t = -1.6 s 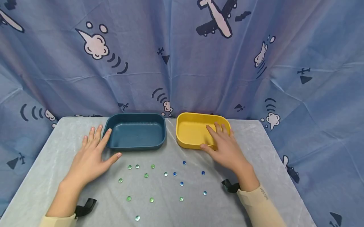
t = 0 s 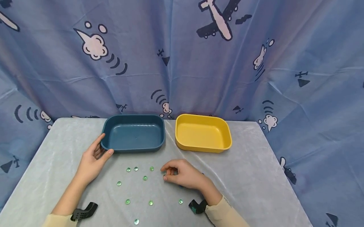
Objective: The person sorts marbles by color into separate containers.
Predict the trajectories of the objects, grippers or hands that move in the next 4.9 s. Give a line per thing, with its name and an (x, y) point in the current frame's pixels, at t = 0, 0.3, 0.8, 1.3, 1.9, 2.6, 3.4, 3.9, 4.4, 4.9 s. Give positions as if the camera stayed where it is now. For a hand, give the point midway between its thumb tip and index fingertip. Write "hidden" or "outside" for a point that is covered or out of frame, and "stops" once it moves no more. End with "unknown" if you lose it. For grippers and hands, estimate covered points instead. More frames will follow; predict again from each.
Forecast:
green glass marble: (165, 175) (165, 175) (163, 176) (162, 175) (160, 174) (160, 156) (159, 139) (119, 138) stops
right hand: (168, 175) (168, 177) (167, 177) (167, 177) (166, 176) (164, 158) (164, 141) (165, 140) (164, 141) (164, 145)

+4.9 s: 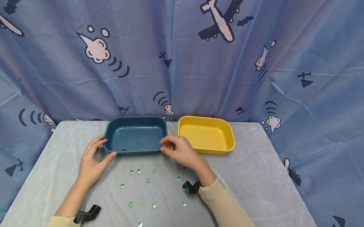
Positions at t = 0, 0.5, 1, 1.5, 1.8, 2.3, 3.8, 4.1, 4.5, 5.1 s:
green glass marble: (155, 171) (155, 171) (155, 171) (154, 170) (154, 170) (155, 170) (153, 166) (150, 162) (149, 155) (153, 144)
right hand: (166, 147) (164, 157) (160, 165) (158, 170) (157, 172) (158, 172) (157, 168) (155, 164) (154, 158) (157, 146)

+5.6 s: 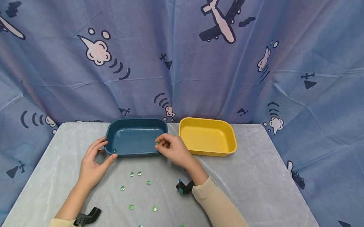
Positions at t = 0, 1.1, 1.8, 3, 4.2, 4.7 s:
green glass marble: (157, 144) (122, 153) stops
green glass marble: (149, 183) (149, 183) (149, 183) (149, 182) (148, 179) (151, 170)
right hand: (161, 145) (160, 150) (153, 169) (152, 184) (153, 181) (156, 172)

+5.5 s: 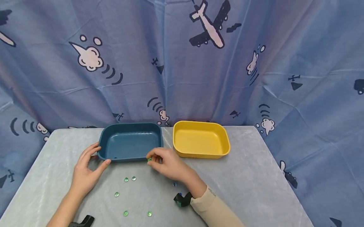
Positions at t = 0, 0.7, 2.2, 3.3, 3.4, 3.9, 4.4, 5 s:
green glass marble: (149, 160) (158, 151) (153, 146) hidden hidden hidden (148, 156) (148, 156)
right hand: (153, 161) (161, 152) (157, 147) (152, 152) (150, 155) (138, 169) (137, 175) (138, 179)

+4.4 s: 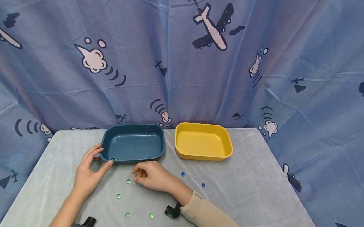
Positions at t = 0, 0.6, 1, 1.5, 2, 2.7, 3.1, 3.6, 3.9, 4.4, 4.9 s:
green glass marble: (136, 180) (135, 180) (135, 180) (135, 180) (135, 179) (134, 177) (136, 172) (140, 164) (142, 162) (149, 152) (153, 147)
right hand: (139, 177) (140, 181) (141, 181) (141, 180) (141, 180) (139, 178) (141, 173) (144, 166) (146, 163) (153, 153) (157, 147)

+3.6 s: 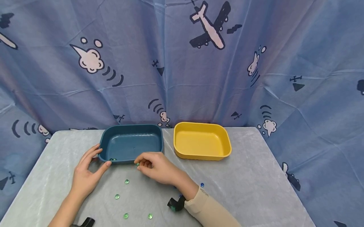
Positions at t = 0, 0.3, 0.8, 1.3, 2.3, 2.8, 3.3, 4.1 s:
green glass marble: (138, 165) (140, 162) (147, 152) (150, 147) (135, 156) stops
right hand: (142, 166) (144, 163) (151, 153) (156, 147) (155, 148) (150, 152) (142, 162) (134, 173)

